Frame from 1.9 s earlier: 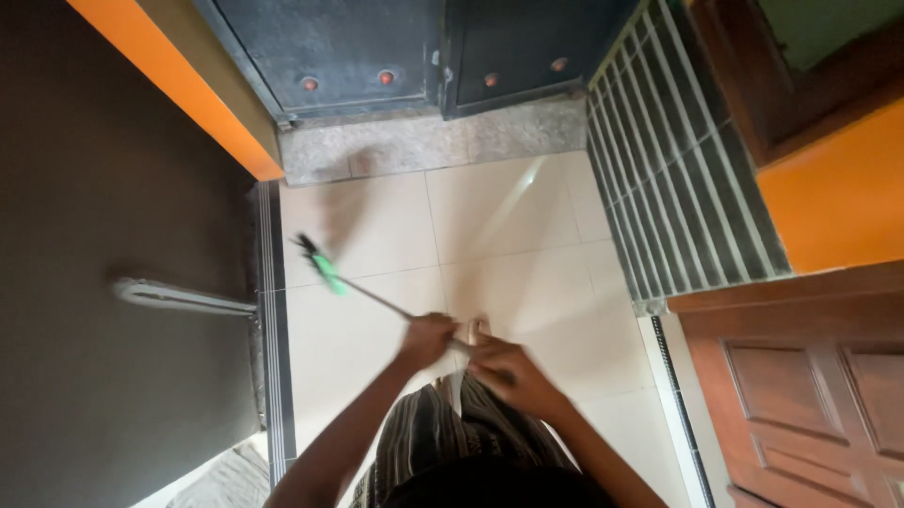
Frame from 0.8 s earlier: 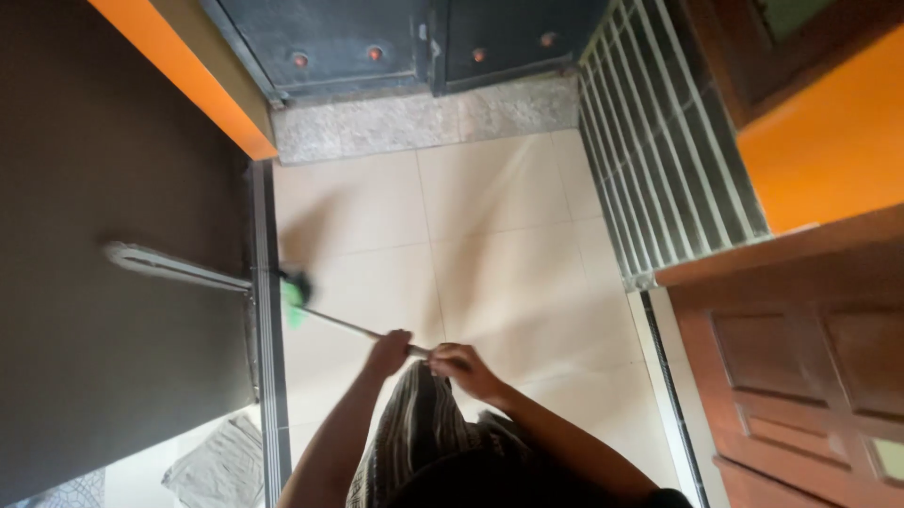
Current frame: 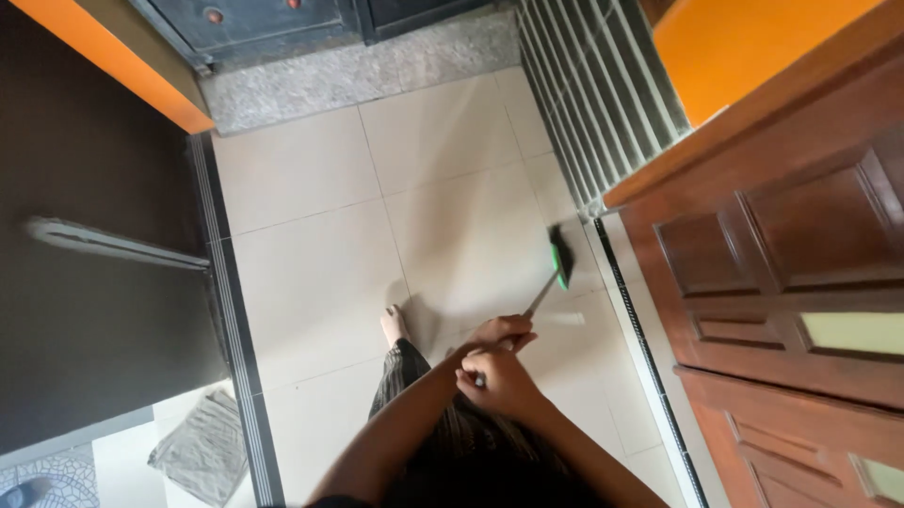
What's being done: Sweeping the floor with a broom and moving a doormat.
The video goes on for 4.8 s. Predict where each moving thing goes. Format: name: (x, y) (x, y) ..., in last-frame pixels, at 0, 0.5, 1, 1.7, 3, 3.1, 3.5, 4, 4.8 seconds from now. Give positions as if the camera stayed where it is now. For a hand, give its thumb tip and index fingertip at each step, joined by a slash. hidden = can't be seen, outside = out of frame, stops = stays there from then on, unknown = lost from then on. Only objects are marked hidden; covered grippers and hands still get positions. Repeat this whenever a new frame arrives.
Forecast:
broom with green head and black bristles: (537, 302) (439, 334) (282, 389) (513, 365) outside outside outside (425, 477) outside
left hand: (537, 340)/(529, 337) (467, 358)/(462, 364) (352, 389)/(352, 388) (506, 413)/(497, 403) outside outside outside outside/(447, 506) outside
right hand: (456, 377)/(474, 382) (423, 385)/(435, 397) (362, 413)/(367, 421) (412, 440)/(434, 455) outside outside outside outside outside

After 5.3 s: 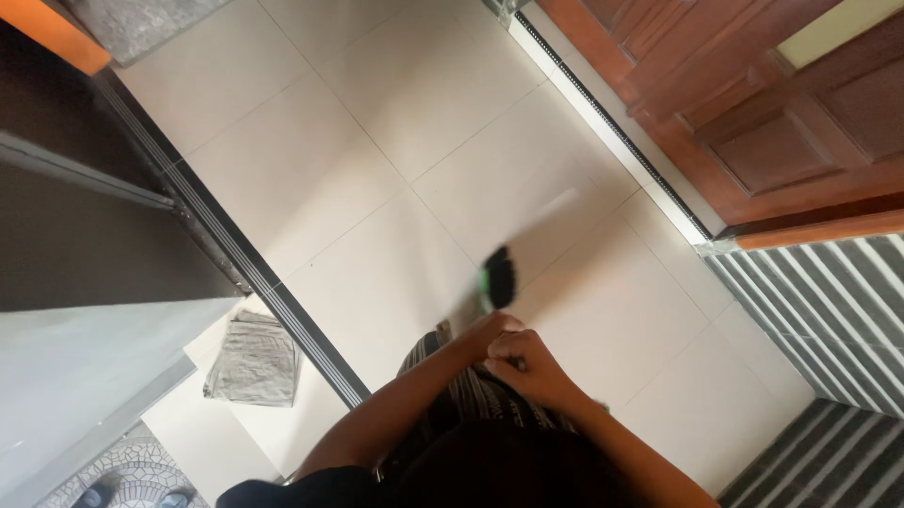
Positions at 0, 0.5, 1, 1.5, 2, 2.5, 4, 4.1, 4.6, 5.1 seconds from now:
broom with green head and black bristles: (494, 299) (362, 327) (556, 293) (638, 301) (555, 275) (474, 284) (547, 70) (524, 52) outside (459, 102)
left hand: (523, 345)/(511, 346) (422, 319)/(417, 327) (588, 346)/(559, 337) (613, 340)/(605, 335) (559, 315)/(552, 312) (533, 303)/(531, 303) (593, 107)/(579, 115) (578, 106)/(571, 106) (568, 63)/(564, 72) (517, 156)/(528, 152)
right hand: (489, 363)/(507, 373) (440, 328)/(438, 329) (546, 378)/(569, 401) (573, 333)/(572, 329) (555, 321)/(576, 330) (597, 310)/(593, 309) (530, 107)/(527, 114) (513, 106)/(511, 114) (510, 61)/(508, 66) (467, 129)/(468, 134)

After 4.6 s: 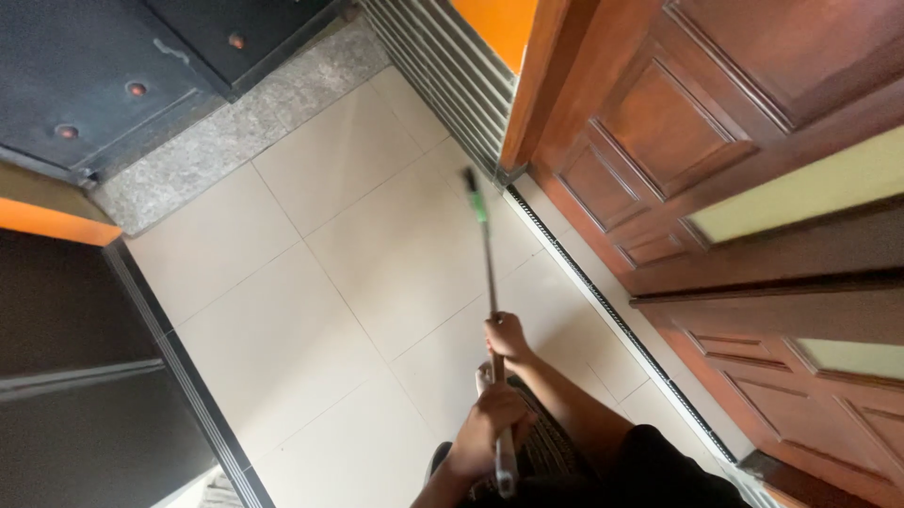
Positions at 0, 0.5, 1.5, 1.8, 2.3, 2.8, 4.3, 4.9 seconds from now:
broom with green head and black bristles: (492, 289) (428, 365) (392, 441) (281, 482) (339, 478) (388, 507) outside outside
left hand: (530, 416)/(525, 427) (477, 467)/(489, 464) outside outside outside outside outside outside
right hand: (486, 323)/(483, 329) (437, 380)/(438, 386) (368, 460)/(374, 455) (291, 487)/(298, 484) (360, 487)/(360, 484) (383, 497)/outside outside outside

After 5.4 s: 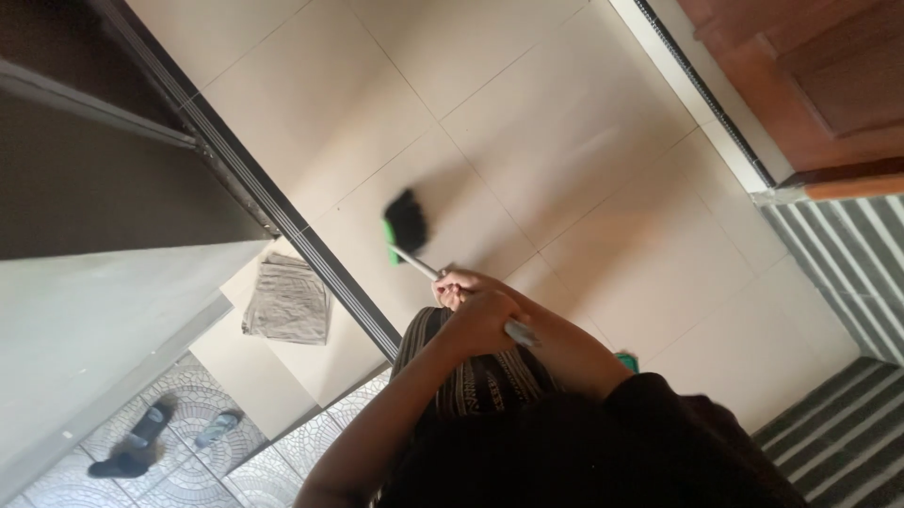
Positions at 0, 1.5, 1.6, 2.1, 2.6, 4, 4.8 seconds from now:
broom with green head and black bristles: (431, 274) (540, 291) (533, 294) (643, 344) (535, 329) (648, 426) (644, 384)
left hand: (531, 329)/(521, 333) (612, 383)/(597, 376) (612, 400)/(605, 390) (650, 455)/(622, 438) (589, 420)/(567, 415) outside outside
right hand: (435, 288)/(438, 296) (516, 292)/(527, 299) (517, 302)/(524, 305) (594, 340)/(599, 351) (510, 331)/(517, 337) (592, 408)/(589, 423) (618, 413)/(622, 420)

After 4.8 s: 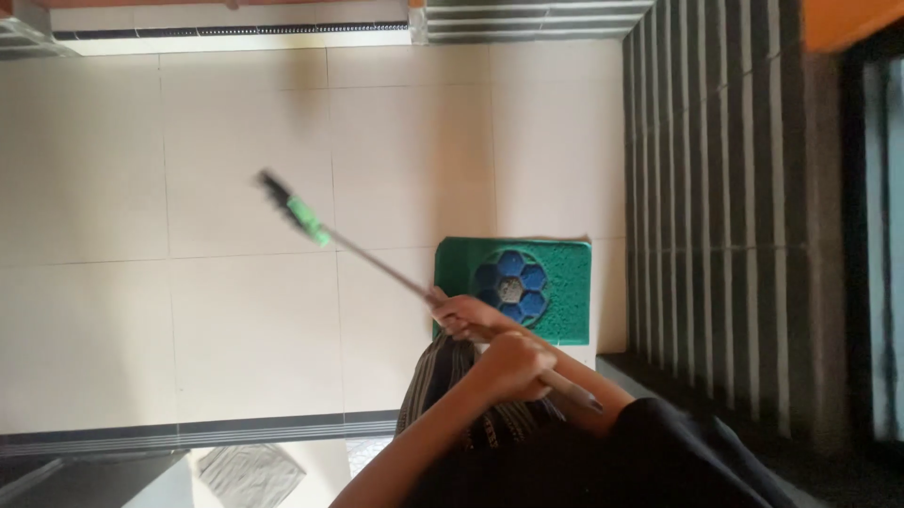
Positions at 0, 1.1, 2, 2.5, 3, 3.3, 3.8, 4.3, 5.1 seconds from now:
broom with green head and black bristles: (403, 282) (398, 263) (558, 224) (512, 147) (542, 153) (505, 124) (454, 123) (418, 116) (394, 176)
green doormat with blue flower: (511, 289) (511, 289) (511, 289) (511, 289) (511, 289) (511, 289) (511, 289) (393, 153) (302, 229)
left hand: (546, 379)/(551, 378) (496, 367)/(487, 366) (558, 333)/(556, 331) (548, 263)/(556, 245) (483, 221)/(491, 190) (388, 251)/(390, 253) (377, 256)/(380, 259) (388, 240)/(378, 258) (309, 248)/(307, 246)
right hand: (435, 311)/(444, 311) (429, 303)/(432, 309) (530, 270)/(529, 277) (514, 193)/(518, 200) (530, 186)/(532, 194) (516, 136)/(516, 137) (439, 172)/(440, 174) (407, 144)/(407, 147) (393, 207)/(396, 206)

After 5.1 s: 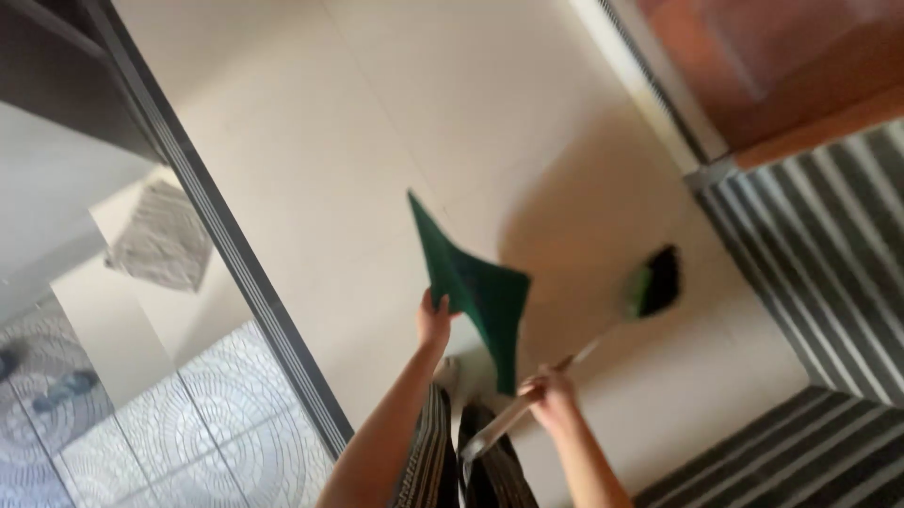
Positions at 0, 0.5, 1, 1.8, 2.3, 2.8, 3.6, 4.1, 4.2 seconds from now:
broom with green head and black bristles: (582, 353) (426, 265) (699, 414) (327, 345) (537, 366) (213, 405) (318, 251) (432, 172) (413, 179)
green doormat with blue flower: (473, 289) (249, 280) (261, 339) (41, 353) outside outside outside outside outside
left hand: (447, 293)/(445, 284) (274, 301)/(270, 294) (224, 301)/(221, 293) (37, 332)/(31, 322) outside outside outside outside outside
right hand: (542, 363)/(548, 371) (462, 338)/(474, 349) (656, 439)/(666, 459) (364, 398)/(356, 409) (517, 407)/(515, 423) (192, 414)/(190, 420) (334, 304)/(339, 315) (399, 221)/(397, 236) (382, 218)/(380, 228)

